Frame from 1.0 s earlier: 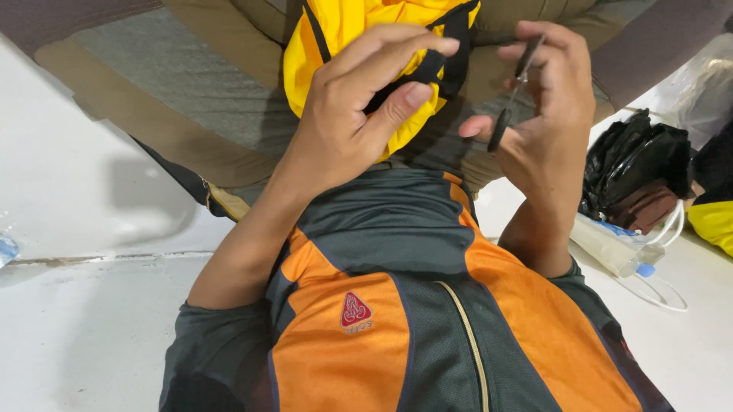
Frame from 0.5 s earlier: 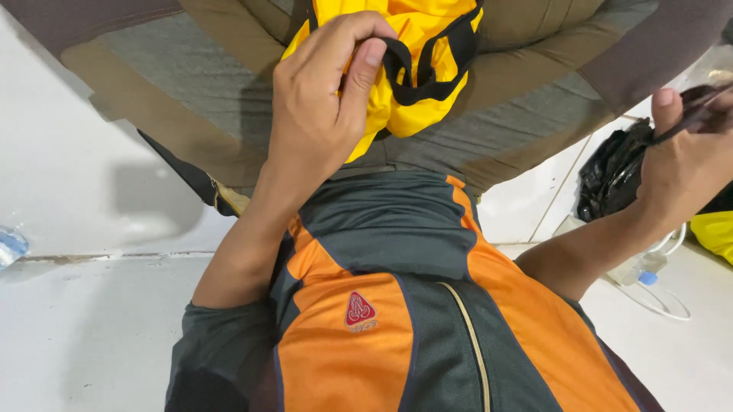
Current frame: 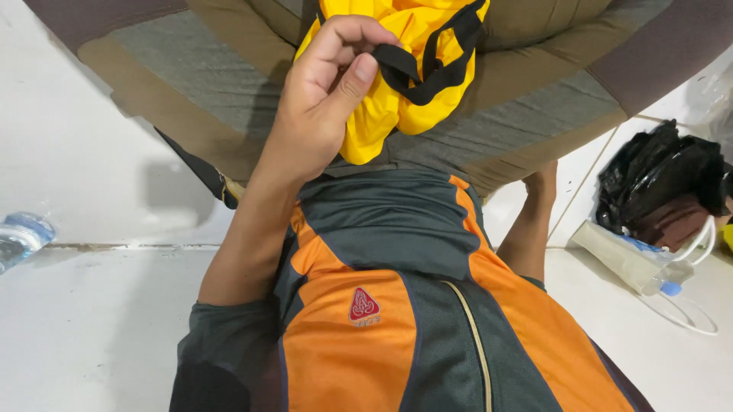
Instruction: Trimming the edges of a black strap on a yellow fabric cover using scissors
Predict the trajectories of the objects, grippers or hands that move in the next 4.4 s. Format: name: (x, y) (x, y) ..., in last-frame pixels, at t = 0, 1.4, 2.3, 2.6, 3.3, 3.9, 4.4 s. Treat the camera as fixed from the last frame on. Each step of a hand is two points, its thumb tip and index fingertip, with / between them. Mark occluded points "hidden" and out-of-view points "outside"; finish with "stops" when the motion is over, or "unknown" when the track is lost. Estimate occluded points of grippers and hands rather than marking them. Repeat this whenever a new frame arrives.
left hand: (370, 66)/(385, 39) (420, 104)/(432, 78) (416, 101)/(426, 75) (422, 106)/(434, 79) (423, 104)/(428, 77) (418, 104)/(427, 77) (427, 115)/(433, 91)
right hand: (567, 134)/(580, 137) (456, 104)/(496, 83) (449, 108)/(509, 80) (454, 108)/(504, 93) (449, 110)/(509, 87) (472, 100)/(532, 86) (459, 103)/(509, 86)

